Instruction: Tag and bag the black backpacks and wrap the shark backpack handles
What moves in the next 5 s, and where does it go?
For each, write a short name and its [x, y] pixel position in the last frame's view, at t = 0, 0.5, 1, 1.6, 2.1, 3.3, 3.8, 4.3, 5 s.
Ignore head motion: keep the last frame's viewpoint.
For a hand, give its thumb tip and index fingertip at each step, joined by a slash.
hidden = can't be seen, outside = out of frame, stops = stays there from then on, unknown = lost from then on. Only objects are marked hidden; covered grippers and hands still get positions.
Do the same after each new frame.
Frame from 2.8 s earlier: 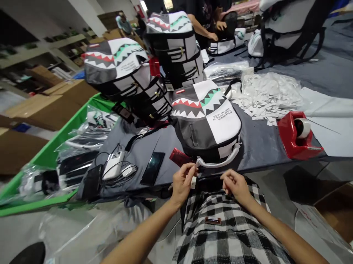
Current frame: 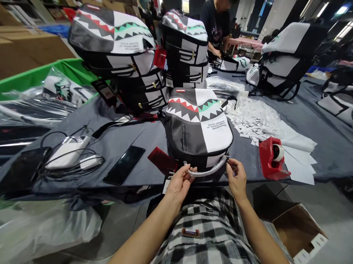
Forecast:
black and white shark backpack: [197, 128] [198, 130] [197, 129] [216, 125] [183, 129] [174, 126] stops
thin white wrapping sheet: [299, 163] [299, 163] [299, 163] [299, 163] [299, 163] [295, 164] [297, 165] [307, 163] [218, 187]
left hand: [189, 167]/[186, 167] [187, 168]/[182, 169] [188, 166]/[185, 168] [183, 156]/[191, 158] [192, 196]/[190, 193] unknown
right hand: [228, 165]/[228, 161] [222, 162]/[218, 156] [221, 161]/[216, 166] [261, 152]/[258, 168] [156, 170]/[157, 170] [293, 167]/[292, 170] [287, 163]/[291, 167] [323, 161]/[325, 165] [216, 177]/[216, 174]

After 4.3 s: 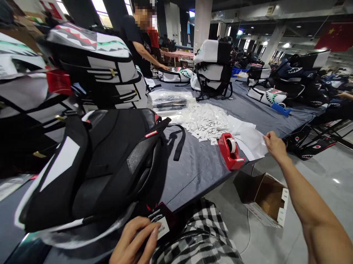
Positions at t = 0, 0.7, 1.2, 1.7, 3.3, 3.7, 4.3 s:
black and white shark backpack: [97, 169] [97, 169] [97, 169] [97, 169] [92, 167] [94, 168] [80, 174]
thin white wrapping sheet: [253, 143] [178, 214] [170, 205] [190, 203] [156, 208] [164, 205] [168, 208]
left hand: [156, 226]/[164, 221] [179, 211]/[175, 206] [160, 205]/[168, 201] [156, 195]/[155, 195] [139, 199]/[139, 199] [140, 193]/[137, 197] [135, 205]/[135, 210]
right hand: [260, 138]/[262, 139] [175, 201]/[179, 195] [170, 196]/[177, 193] [187, 191]/[194, 190] [140, 200]/[151, 196] [140, 188]/[150, 188] [132, 212]/[131, 209]

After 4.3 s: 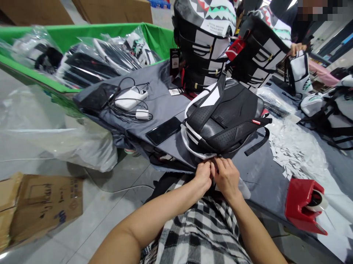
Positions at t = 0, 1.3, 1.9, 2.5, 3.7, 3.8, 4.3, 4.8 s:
thin white wrapping sheet: [243, 189] [242, 184] [241, 189] [216, 176] [222, 183] [224, 187] [218, 182] [214, 180]
left hand: [215, 159]/[212, 162] [218, 160]/[217, 163] [219, 164]/[217, 161] [229, 164]/[223, 159] [225, 169]/[220, 166] [228, 170]/[221, 167] [229, 168]/[225, 164] [225, 165]/[222, 164]
right hand: [214, 163]/[214, 160] [221, 159]/[217, 164] [220, 160]/[218, 164] [227, 160]/[227, 161] [298, 219]/[295, 232] [273, 199]/[268, 208] [225, 165]/[224, 168] [226, 166]/[225, 167]

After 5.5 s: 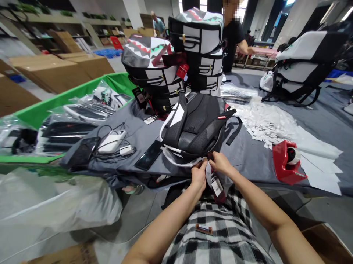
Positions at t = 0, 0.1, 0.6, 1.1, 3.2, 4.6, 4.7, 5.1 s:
black and white shark backpack: [194, 127] [195, 128] [194, 128] [210, 152] [207, 152] [207, 145] [209, 145] [206, 153]
thin white wrapping sheet: [209, 174] [209, 173] [210, 174] [245, 188] stops
left hand: [209, 158]/[207, 160] [209, 158]/[206, 159] [208, 164]/[208, 163] [178, 130]/[177, 134] [204, 104]/[197, 105] [245, 118]/[250, 114] [247, 113]/[249, 116] [228, 145]/[229, 152]
right hand: [210, 160]/[208, 158] [208, 160]/[208, 161] [206, 160]/[213, 165] [242, 186]/[244, 181] [206, 164]/[208, 165] [248, 109]/[251, 113] [247, 104]/[251, 108] [222, 106]/[226, 105]

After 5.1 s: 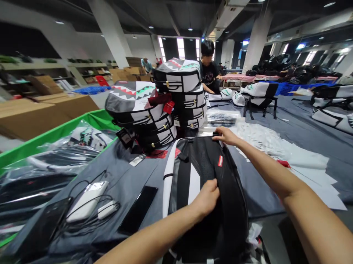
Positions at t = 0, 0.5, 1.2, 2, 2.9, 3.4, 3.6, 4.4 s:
black and white shark backpack: [205, 197] [206, 187] [205, 192] [204, 183] [207, 188] [209, 201] [206, 206] [208, 193]
right hand: [212, 138]/[215, 135] [206, 146]/[207, 137] [208, 153]/[210, 147] [185, 144]/[178, 145] [219, 135]/[217, 138] [206, 149]/[207, 142] [207, 160]/[207, 153] [200, 148]/[203, 144]

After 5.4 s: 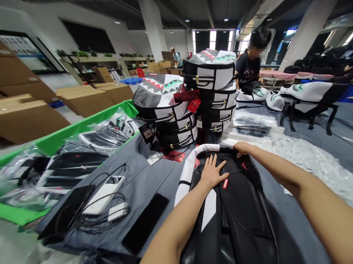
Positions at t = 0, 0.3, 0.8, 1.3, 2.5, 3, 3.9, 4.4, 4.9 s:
black and white shark backpack: [226, 209] [223, 210] [223, 207] [224, 209] [223, 207] [226, 205] [217, 189] [214, 190] [220, 219]
left hand: [228, 172]/[225, 160] [228, 172]/[224, 160] [227, 171]/[224, 159] [227, 171]/[224, 159] [226, 167]/[222, 158] [218, 158]/[219, 152] [230, 222]/[223, 223] [230, 209]/[237, 203] [242, 231]/[235, 204]
right hand: [236, 157]/[234, 150] [234, 153]/[235, 149] [234, 151]/[232, 149] [233, 155]/[232, 153] [201, 152]/[196, 145] unknown

